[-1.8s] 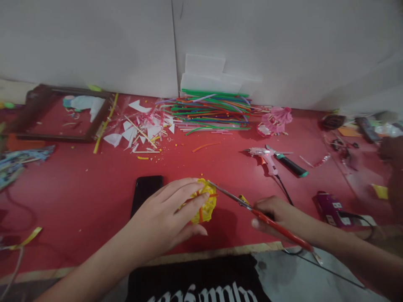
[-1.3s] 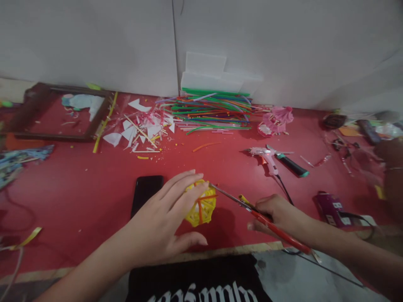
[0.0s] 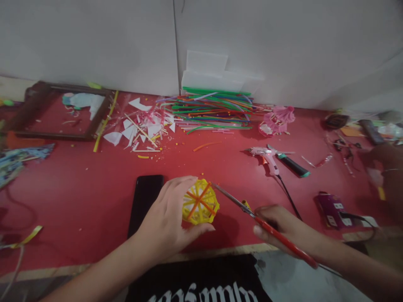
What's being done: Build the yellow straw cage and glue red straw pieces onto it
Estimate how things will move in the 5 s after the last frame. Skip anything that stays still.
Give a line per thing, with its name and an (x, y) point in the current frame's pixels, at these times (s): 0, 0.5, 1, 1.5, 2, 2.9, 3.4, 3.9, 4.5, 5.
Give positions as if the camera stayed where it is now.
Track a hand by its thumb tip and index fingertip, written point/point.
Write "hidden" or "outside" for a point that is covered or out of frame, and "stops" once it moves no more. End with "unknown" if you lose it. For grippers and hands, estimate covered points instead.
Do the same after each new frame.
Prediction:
yellow straw cage: (201, 202) (202, 202) (203, 204) (203, 204) (203, 203) (200, 198) (193, 195) (194, 195) (190, 190) (198, 178)
scissors with red and yellow handles: (261, 221) (264, 223) (259, 223) (258, 222) (258, 218) (258, 182) stops
left hand: (211, 224)/(197, 181) (213, 226)/(197, 181) (217, 227)/(199, 184) (217, 225)/(197, 185) (217, 227)/(197, 184) (205, 218)/(194, 177) (196, 215)/(190, 174) (198, 215)/(185, 171) (193, 200)/(176, 163) (189, 160)/(176, 146)
right hand: (249, 232)/(271, 235) (249, 235)/(274, 237) (244, 233)/(269, 237) (243, 234)/(269, 237) (241, 229)/(266, 232) (254, 188)/(262, 190) (226, 186)/(224, 181) (215, 175)/(215, 180) (212, 142)/(196, 142) (220, 199)/(208, 172)

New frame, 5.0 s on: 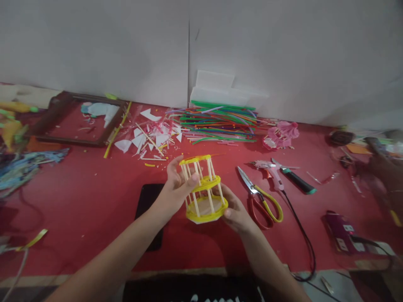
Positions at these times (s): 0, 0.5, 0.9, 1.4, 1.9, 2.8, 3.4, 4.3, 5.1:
yellow straw cage: (203, 190) (207, 157) (202, 164) (200, 166) (200, 177) (204, 178) (204, 177) (204, 183) (203, 183)
left hand: (196, 172)/(184, 156) (206, 178)/(185, 149) (196, 172)/(196, 161) (190, 167)/(193, 158) (205, 189)/(196, 155) (210, 190)/(204, 170) (209, 189)/(204, 169) (206, 186)/(208, 180) (202, 185)/(206, 182)
right hand: (225, 213)/(213, 183) (211, 180)/(218, 158) (206, 191)/(215, 162) (213, 176)/(214, 170) (218, 185)/(217, 185) (208, 184)/(216, 179) (208, 183)/(217, 179) (215, 181)/(208, 180) (214, 178)/(208, 178)

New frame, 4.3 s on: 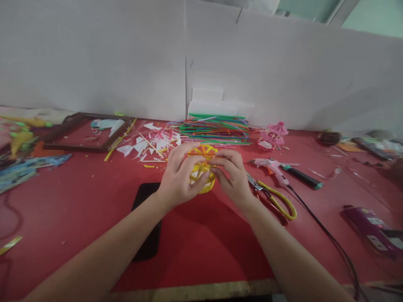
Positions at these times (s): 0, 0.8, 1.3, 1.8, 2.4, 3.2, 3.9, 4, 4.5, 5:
left hand: (206, 172)/(206, 162) (202, 171)/(206, 167) (200, 169)/(205, 162) (205, 184)/(201, 156) (204, 176)/(198, 159) (202, 183)/(196, 148) (213, 192)/(210, 161) (213, 192)/(209, 161) (214, 191)/(211, 162) (213, 189)/(213, 163)
right hand: (214, 167)/(208, 165) (213, 165)/(208, 165) (215, 167)/(208, 161) (206, 181)/(214, 161) (219, 166)/(218, 159) (209, 183)/(219, 156) (214, 177)/(211, 176) (213, 176)/(211, 176) (211, 179)/(211, 172) (210, 187)/(223, 150)

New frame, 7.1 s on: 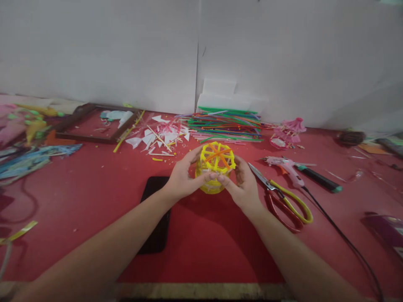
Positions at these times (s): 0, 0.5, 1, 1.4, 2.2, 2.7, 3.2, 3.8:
yellow straw cage: (215, 167) (216, 167) (215, 167) (215, 165) (219, 154) (221, 151) (220, 149) (222, 147)
left hand: (215, 178)/(209, 146) (215, 177)/(211, 146) (215, 176)/(212, 147) (222, 194)/(213, 143) (218, 184)/(202, 143) (218, 181)/(201, 142) (218, 182)/(201, 143) (215, 182)/(208, 153)
right hand: (218, 176)/(226, 157) (218, 175)/(227, 157) (218, 175)/(227, 157) (218, 174)/(228, 154) (216, 174)/(223, 156) (227, 168)/(226, 156) (225, 173)/(228, 155) (217, 181)/(227, 157)

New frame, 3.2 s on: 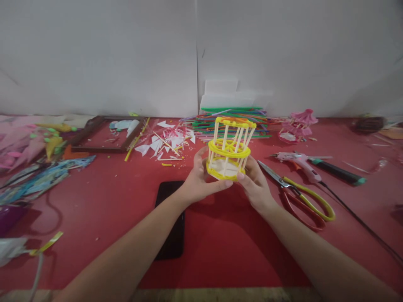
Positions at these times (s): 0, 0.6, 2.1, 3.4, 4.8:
yellow straw cage: (229, 149) (231, 148) (223, 140) (226, 146) (224, 145)
left hand: (231, 183)/(209, 145) (227, 183)/(217, 154) (221, 173)/(218, 149) (226, 179)/(214, 157) (218, 171)/(213, 157)
right hand: (237, 174)/(238, 155) (229, 183)/(237, 157) (239, 173)/(237, 164) (237, 173)/(235, 175) (270, 146)/(269, 150)

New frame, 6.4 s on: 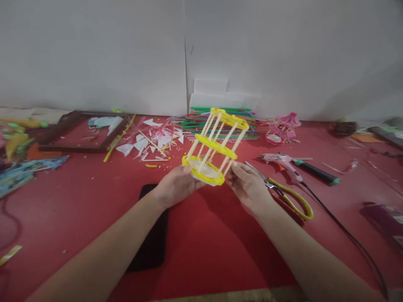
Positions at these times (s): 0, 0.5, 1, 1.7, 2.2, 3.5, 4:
yellow straw cage: (215, 146) (224, 160) (221, 154) (204, 137) (194, 131) (213, 146) (193, 131)
left hand: (192, 166)/(208, 165) (187, 174)/(213, 175) (187, 168)/(212, 166) (178, 153)/(199, 151) (166, 148)/(196, 149) (193, 171)/(203, 156) (187, 154)/(188, 153)
right hand: (231, 163)/(232, 167) (223, 176)/(226, 170) unknown

